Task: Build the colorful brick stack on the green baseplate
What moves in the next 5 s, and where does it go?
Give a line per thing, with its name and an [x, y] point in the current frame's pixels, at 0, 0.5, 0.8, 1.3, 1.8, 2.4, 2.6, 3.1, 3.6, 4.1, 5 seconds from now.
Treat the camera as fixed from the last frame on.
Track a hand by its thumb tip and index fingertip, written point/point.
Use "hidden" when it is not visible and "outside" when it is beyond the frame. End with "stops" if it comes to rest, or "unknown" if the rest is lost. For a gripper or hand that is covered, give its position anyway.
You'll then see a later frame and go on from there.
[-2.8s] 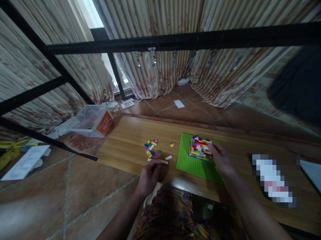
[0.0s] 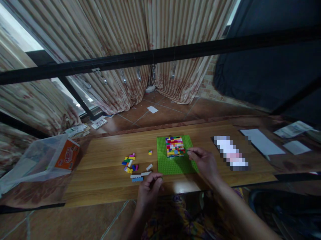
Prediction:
small dark green brick: [188, 151] [182, 146] [182, 147] [182, 147] hidden hidden hidden hidden hidden hidden hidden
left hand: [162, 179]/[162, 177] [158, 178]/[159, 177] [158, 176]/[160, 178] [159, 175]/[161, 176] [173, 153]/[175, 152] [180, 146]/[182, 145] [180, 146]/[182, 145] [180, 146]/[180, 142] [176, 146]/[176, 142] [131, 180]/[130, 175] [135, 182]/[135, 176]
right hand: [187, 152]/[186, 152] [184, 146]/[183, 147] [183, 147]/[182, 147] [183, 146]/[181, 148] [189, 147]/[186, 145] [187, 145]/[185, 145] [185, 144]/[183, 146] [181, 143]/[182, 145] [184, 142]/[183, 145] [173, 169]/[171, 169] [151, 165]/[148, 166]

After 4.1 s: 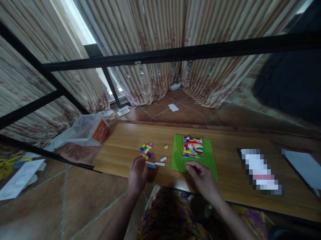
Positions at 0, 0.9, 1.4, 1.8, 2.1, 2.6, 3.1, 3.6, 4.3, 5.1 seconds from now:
small yellow brick: [166, 147] [166, 147] [166, 148] [167, 171] [177, 171] [182, 176] [172, 168] [172, 168] [171, 167] [171, 166]
small green brick: [167, 145] [167, 145] [166, 147] [167, 170] [177, 170] [182, 174] [173, 167] [173, 168] [171, 165] [172, 165]
left hand: [146, 163]/[146, 159] [149, 167]/[149, 162] [147, 166]/[145, 159] [169, 172]/[169, 172] [177, 173]/[176, 171] [182, 176]/[181, 177] [173, 170]/[173, 172] [173, 169]/[173, 171] [172, 167]/[172, 168] [172, 169]/[172, 169]
right hand: [187, 166]/[185, 165] [166, 157]/[162, 157] [164, 150]/[164, 148] [167, 174]/[164, 170] [179, 172]/[178, 172] [185, 173]/[183, 179] [207, 148]/[206, 149] [198, 146]/[198, 147] [197, 146]/[200, 146] [173, 166]/[171, 167]

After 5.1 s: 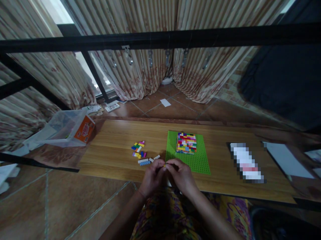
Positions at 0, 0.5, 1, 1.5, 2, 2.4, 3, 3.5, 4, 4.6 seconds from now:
small yellow brick: [165, 165] [166, 169] [166, 168] [166, 168] [166, 168] [166, 168] [165, 167] [166, 167] [185, 152] [189, 145]
small green brick: [166, 164] [172, 164] [192, 145] [186, 143] [188, 141] hidden hidden hidden hidden hidden
left hand: [166, 168]/[166, 168] [167, 170]/[167, 171] [166, 169]/[166, 170] [166, 169]/[166, 170] [166, 169]/[166, 170] [166, 169]/[166, 170] [166, 168]/[166, 165] [165, 168]/[166, 161] [166, 170]/[167, 163] [167, 171]/[167, 164]
right hand: [167, 165]/[165, 166] [172, 164]/[171, 166] [193, 145]/[192, 144] [186, 144]/[183, 145] [189, 143]/[185, 140] [190, 141]/[195, 134] [190, 141]/[195, 134] [168, 171]/[162, 164] [187, 155]/[185, 155] [191, 146]/[189, 148]

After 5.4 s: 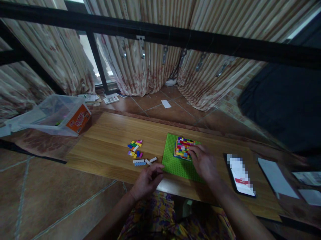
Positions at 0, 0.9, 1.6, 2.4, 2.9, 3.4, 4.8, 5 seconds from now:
white brick: [148, 162] [148, 162] [148, 162] [150, 163] [165, 161] [192, 166] [193, 151] [193, 151]
long white brick: [138, 161] [138, 161] [138, 161] [142, 160] [140, 157] [144, 153] stops
long light blue brick: [140, 164] [140, 164] [140, 164] [141, 163] [141, 160] stops
left hand: [163, 176]/[164, 169] [163, 175]/[164, 169] [151, 176]/[153, 170] [138, 167]/[140, 161] [137, 162]/[138, 158] [138, 160]/[140, 155] [183, 159]/[188, 149] [182, 159]/[188, 150]
right hand: [190, 150]/[187, 150] [191, 146]/[197, 141] [194, 149]/[198, 143] [152, 168]/[150, 166] [168, 165]/[163, 162] [193, 169]/[191, 168] [197, 154]/[195, 153] [200, 152]/[196, 151]

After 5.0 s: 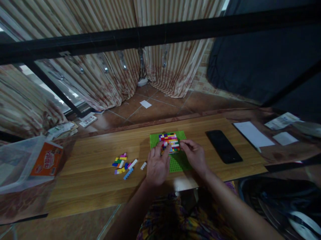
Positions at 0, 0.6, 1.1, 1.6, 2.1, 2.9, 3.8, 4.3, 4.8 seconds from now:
long white brick: [133, 164] [133, 164] [133, 164] [133, 164] [133, 164] [146, 163] [171, 147] stops
left hand: [168, 157]/[170, 145] [168, 157]/[171, 145] [167, 158]/[171, 145] [155, 173]/[154, 158] [126, 180]/[125, 175] [124, 179]/[125, 175] [166, 153]/[167, 148] [168, 151]/[168, 148] [169, 155]/[169, 146]
right hand: [181, 144]/[179, 143] [177, 142]/[176, 145] [177, 143]/[175, 145] [183, 147]/[182, 148] [142, 169]/[138, 167] [151, 164]/[147, 165] [178, 148]/[177, 148] [178, 146]/[179, 146] [177, 144]/[178, 146]

